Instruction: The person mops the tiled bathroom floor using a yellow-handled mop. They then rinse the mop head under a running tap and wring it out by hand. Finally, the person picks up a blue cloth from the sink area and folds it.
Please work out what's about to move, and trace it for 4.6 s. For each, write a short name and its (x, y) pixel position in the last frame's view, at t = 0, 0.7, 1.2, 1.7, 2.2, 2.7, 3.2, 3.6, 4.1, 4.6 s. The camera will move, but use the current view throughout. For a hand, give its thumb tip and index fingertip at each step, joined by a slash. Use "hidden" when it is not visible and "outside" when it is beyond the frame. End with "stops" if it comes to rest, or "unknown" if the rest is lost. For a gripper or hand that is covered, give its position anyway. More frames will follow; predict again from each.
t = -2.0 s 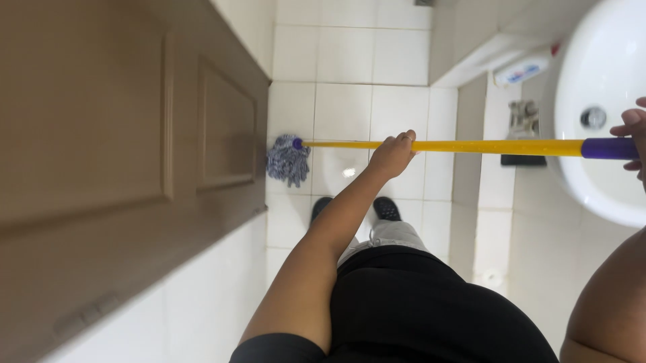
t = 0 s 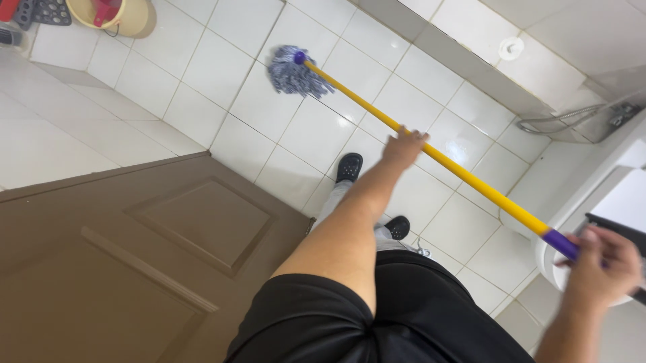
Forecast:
yellow-handled string mop: (382, 116) (378, 114) (517, 210) (477, 158) (406, 93) (482, 225) (510, 232) (434, 145) (351, 122) (469, 223)
left hand: (419, 151)/(427, 135) (406, 136)/(406, 119) (573, 293)/(573, 272) (512, 211)/(516, 199) (418, 123)/(422, 112) (511, 277)/(510, 266) (564, 290)/(565, 275) (464, 169)/(465, 160) (375, 142)/(378, 132) (505, 264)/(512, 254)
right hand: (590, 238)/(589, 237) (537, 212)/(543, 206) unknown

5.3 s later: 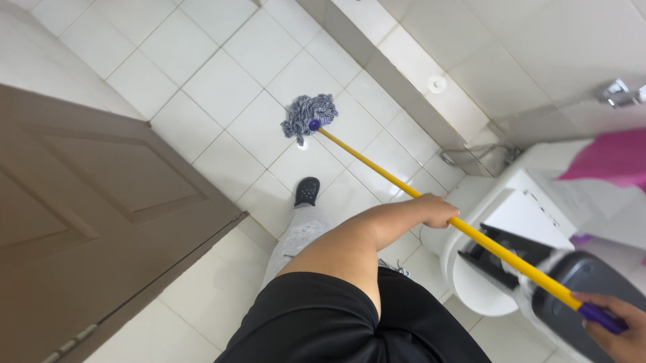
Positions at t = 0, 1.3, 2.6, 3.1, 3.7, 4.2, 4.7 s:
yellow-handled string mop: (396, 182) (390, 214) (251, 64) (336, 177) (366, 211) (226, 128) (249, 141)
left hand: (445, 225)/(451, 220) (440, 274)/(443, 262) (289, 110)/(294, 99) (381, 220)/(385, 205) (414, 260)/(417, 246) (295, 159)/(289, 148) (312, 171)/(306, 150)
right hand: (583, 323)/(577, 298) (529, 342)/(522, 326) (329, 150)/(328, 134) (450, 295)/(446, 270) (495, 335)/(494, 313) (340, 188)/(332, 172) (367, 206)/(358, 189)

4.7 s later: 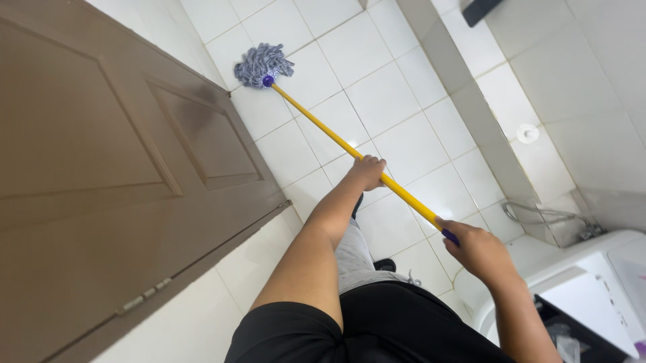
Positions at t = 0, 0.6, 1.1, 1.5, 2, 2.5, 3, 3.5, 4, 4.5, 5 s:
yellow-handled string mop: (338, 140) (445, 271) (423, 184) (385, 85) (423, 179) (460, 283) (476, 156) (463, 106) (474, 262) (493, 283) (439, 140)
left hand: (383, 184)/(383, 162) (477, 359)/(473, 337) (438, 239)/(444, 225) (396, 140)/(400, 125) (435, 227)/(443, 218) outside/(472, 361) (470, 206)/(479, 196) (453, 156)/(462, 147) (470, 328)/(475, 325) (499, 351)/(505, 347) (460, 191)/(462, 182)
right hand: (445, 241)/(439, 221) outside (498, 322)/(510, 308) (443, 199)/(455, 178) (503, 324)/(510, 310) outside (530, 292)/(541, 287) (503, 233)/(517, 224) outside outside (527, 266)/(540, 258)

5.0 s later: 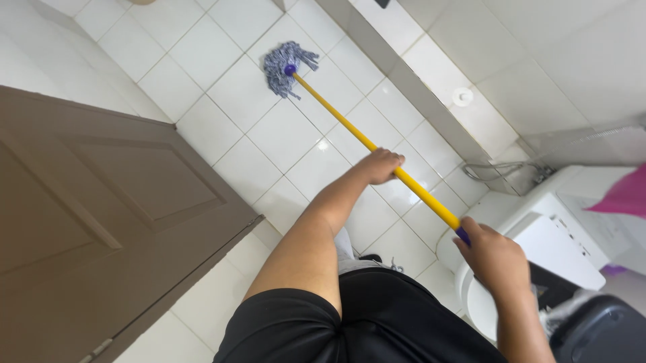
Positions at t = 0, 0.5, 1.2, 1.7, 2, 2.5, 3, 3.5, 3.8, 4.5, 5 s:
yellow-handled string mop: (358, 135) (312, 126) (400, 268) (331, 191) (256, 116) (298, 164) (396, 257) (351, 221) (263, 156) (228, 141) (363, 227)
left hand: (397, 177)/(397, 167) (351, 177)/(352, 159) (455, 345)/(451, 323) (374, 239)/(384, 227) (308, 150)/(309, 138) (348, 193)/(353, 184) (445, 326)/(445, 310) (403, 262)/(402, 250) (319, 179)/(314, 166) (286, 164)/(284, 149) (419, 285)/(426, 268)
right hand: (454, 240)/(465, 229) (392, 232)/(402, 219) outside (436, 306)/(446, 293) (349, 188)/(358, 178) (404, 263)/(413, 247) unknown

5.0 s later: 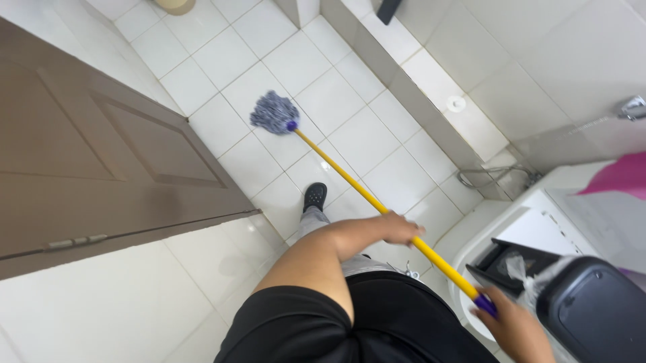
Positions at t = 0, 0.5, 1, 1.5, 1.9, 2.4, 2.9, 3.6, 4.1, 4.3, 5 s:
yellow-handled string mop: (358, 188) (387, 200) (321, 70) (331, 88) (408, 216) (420, 230) (386, 88) (397, 184) (382, 185) (343, 146) (259, 39)
left hand: (411, 247)/(418, 232) (423, 271)/(432, 264) (347, 125)/(353, 115) (359, 140)/(365, 135) (442, 292)/(448, 287) (445, 315)/(453, 312) (388, 147)/(397, 137) (421, 250)/(425, 235) (419, 246)/(422, 237) (379, 203)/(384, 193) (295, 104)/(299, 84)
right hand: (472, 311)/(479, 291) (473, 347)/(486, 331) (375, 152)/(385, 141) (398, 177)/(405, 167) outside outside (427, 178)/(435, 166) (478, 317)/(480, 295) (481, 313)/(483, 288) (429, 250)/(432, 230) (329, 108)/(333, 99)

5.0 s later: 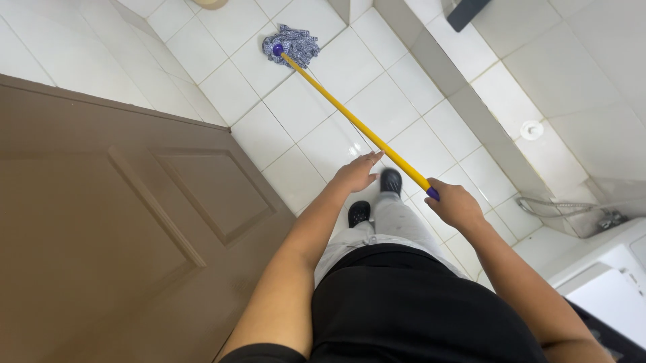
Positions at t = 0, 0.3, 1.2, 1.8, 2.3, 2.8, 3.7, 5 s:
yellow-handled string mop: (345, 112) (340, 60) outside (199, 34) (326, 94) (361, 43) outside outside
left hand: (377, 175)/(381, 150) (378, 128)/(380, 101) (306, 35)/(307, 23) (256, 71)/(253, 56) (371, 130)/(372, 120) (384, 106)/(393, 91) (322, 45)/(324, 32) outside
right hand: (426, 201)/(428, 185) (429, 138)/(429, 122) (348, 39)/(349, 22) (282, 57)/(276, 46) (443, 162)/(447, 143) (413, 154)/(428, 137) (315, 49)/(327, 23) unknown

